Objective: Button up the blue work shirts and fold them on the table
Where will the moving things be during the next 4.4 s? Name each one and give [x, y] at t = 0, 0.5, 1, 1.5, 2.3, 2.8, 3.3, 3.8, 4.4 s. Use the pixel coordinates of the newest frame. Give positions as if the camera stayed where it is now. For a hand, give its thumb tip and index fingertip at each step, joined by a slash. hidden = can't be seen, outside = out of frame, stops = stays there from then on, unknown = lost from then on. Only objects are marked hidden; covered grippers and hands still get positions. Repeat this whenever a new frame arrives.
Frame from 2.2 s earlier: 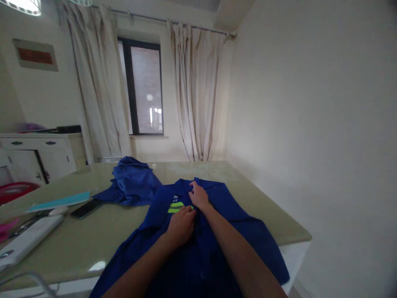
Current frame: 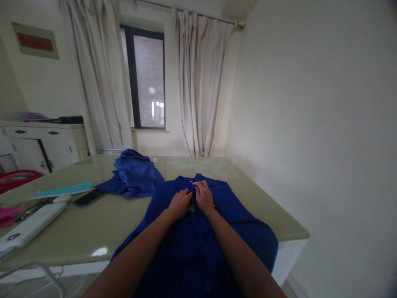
blue work shirt with neon stripes: [195, 236] [195, 234] [191, 229] [187, 228] [191, 221] [187, 227] [185, 226] [158, 156] [152, 179]
left hand: [189, 200]/[193, 198] [188, 199]/[189, 197] [189, 201]/[192, 197] [203, 250]/[210, 250] [196, 183]/[202, 176] [195, 200]/[195, 188] [190, 197]/[199, 184] [142, 143]/[142, 141] [187, 204]/[187, 196]
right hand: [197, 187]/[192, 184] [206, 179]/[200, 178] [220, 183]/[217, 181] [215, 183]/[211, 181] [198, 189]/[193, 188] [202, 191]/[198, 195] [203, 193]/[197, 193] [208, 193]/[204, 199] [195, 198]/[196, 192]

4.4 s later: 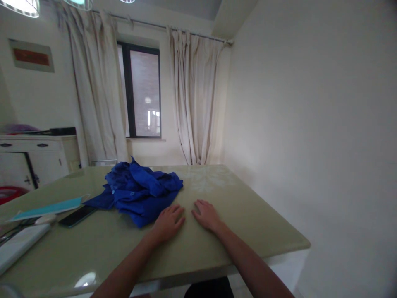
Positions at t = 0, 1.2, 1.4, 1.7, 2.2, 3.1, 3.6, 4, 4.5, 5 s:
blue work shirt with neon stripes: [146, 192] [169, 208] [174, 231] [170, 237] [193, 220] [198, 242] [194, 246] [210, 200] [205, 201] [194, 201]
left hand: [183, 217]/[184, 208] [176, 221]/[179, 221] [167, 217]/[165, 222] [148, 214]/[144, 206] [159, 201]/[158, 196] [160, 212]/[161, 201] [177, 232]/[180, 211] [172, 169]/[168, 161] [168, 205]/[169, 204] unknown
right hand: [192, 210]/[193, 203] [212, 190]/[205, 188] [204, 194]/[203, 190] [186, 223]/[185, 208] [236, 190]/[235, 188] [218, 222]/[214, 211] [212, 228]/[207, 221] [220, 177]/[221, 170] [213, 216]/[214, 201] [227, 196]/[223, 200]

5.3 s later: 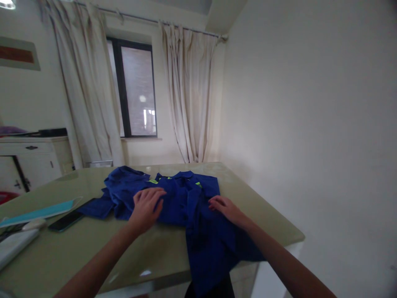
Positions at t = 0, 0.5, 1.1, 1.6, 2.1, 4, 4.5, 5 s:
blue work shirt with neon stripes: [195, 211] [190, 207] [187, 206] [183, 229] [183, 216] [176, 187] [177, 190] [178, 184]
left hand: [161, 201]/[166, 193] [161, 194]/[165, 194] [186, 221]/[190, 219] [154, 225]/[157, 230] [177, 212]/[171, 199] [181, 184]/[179, 189] [189, 194]/[190, 198] [183, 193]/[184, 197]
right hand: [210, 201]/[208, 203] [206, 202]/[209, 211] [206, 196]/[204, 204] [212, 206]/[214, 217] [200, 210]/[201, 199] [182, 193]/[180, 184] [200, 182]/[201, 180] [226, 167]/[230, 167]

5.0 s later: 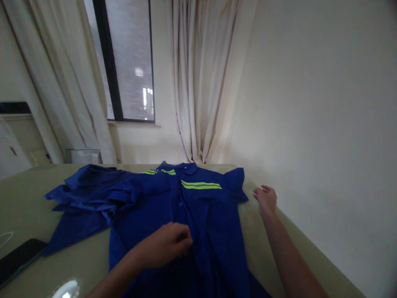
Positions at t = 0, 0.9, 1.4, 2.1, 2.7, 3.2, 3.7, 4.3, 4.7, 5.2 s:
left hand: [192, 248]/[192, 252] [190, 222]/[195, 216] [208, 237]/[212, 221] [166, 240]/[171, 238] [185, 213]/[186, 215] [184, 207]/[184, 211] [183, 211]/[184, 212] [183, 217]/[187, 219] [186, 219]/[184, 216] [188, 222]/[183, 218]
right hand: [254, 184]/[258, 183] [280, 229]/[272, 218] [278, 266]/[260, 227] [218, 222]/[217, 230] [188, 209]/[188, 210] [188, 205]/[188, 210] [187, 219]/[182, 214] [191, 214]/[185, 215] [191, 216]/[186, 219] [191, 216]/[185, 220]

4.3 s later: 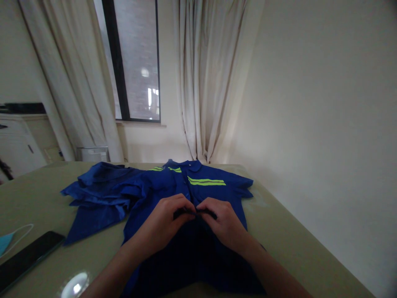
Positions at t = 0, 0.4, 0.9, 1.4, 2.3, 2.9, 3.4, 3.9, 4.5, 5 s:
left hand: [193, 215]/[197, 217] [196, 217]/[194, 214] [198, 220]/[193, 216] [196, 215]/[191, 213] [192, 213]/[193, 211] [192, 215]/[193, 212] [195, 213]/[194, 209] [191, 212]/[200, 211] [194, 233]/[196, 215] [190, 283]/[200, 273]
right hand: [200, 213]/[194, 213] [200, 215]/[196, 217] [201, 215]/[194, 218] [201, 212]/[193, 211] [196, 212]/[196, 210] [195, 219]/[200, 214] [196, 214]/[198, 217] [197, 210]/[199, 216] [200, 212]/[206, 226] [196, 224]/[190, 230]

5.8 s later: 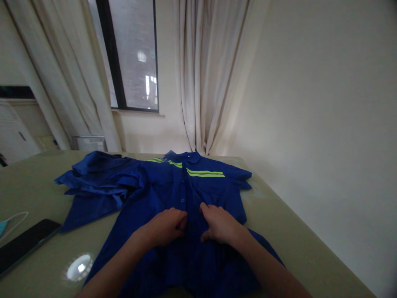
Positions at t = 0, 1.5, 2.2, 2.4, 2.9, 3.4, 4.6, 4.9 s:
left hand: [177, 233]/[182, 230] [180, 218]/[188, 219] [192, 207]/[197, 209] [191, 207]/[195, 209] [190, 208]/[194, 211] [189, 207]/[192, 211] [188, 207]/[193, 208] [187, 205]/[193, 207]
right hand: [205, 244]/[200, 214] [203, 208]/[205, 203] [201, 211]/[200, 208] [201, 211]/[200, 208] [199, 213]/[199, 209] [200, 211]/[196, 207] [195, 210]/[199, 214] [207, 223]/[208, 221]

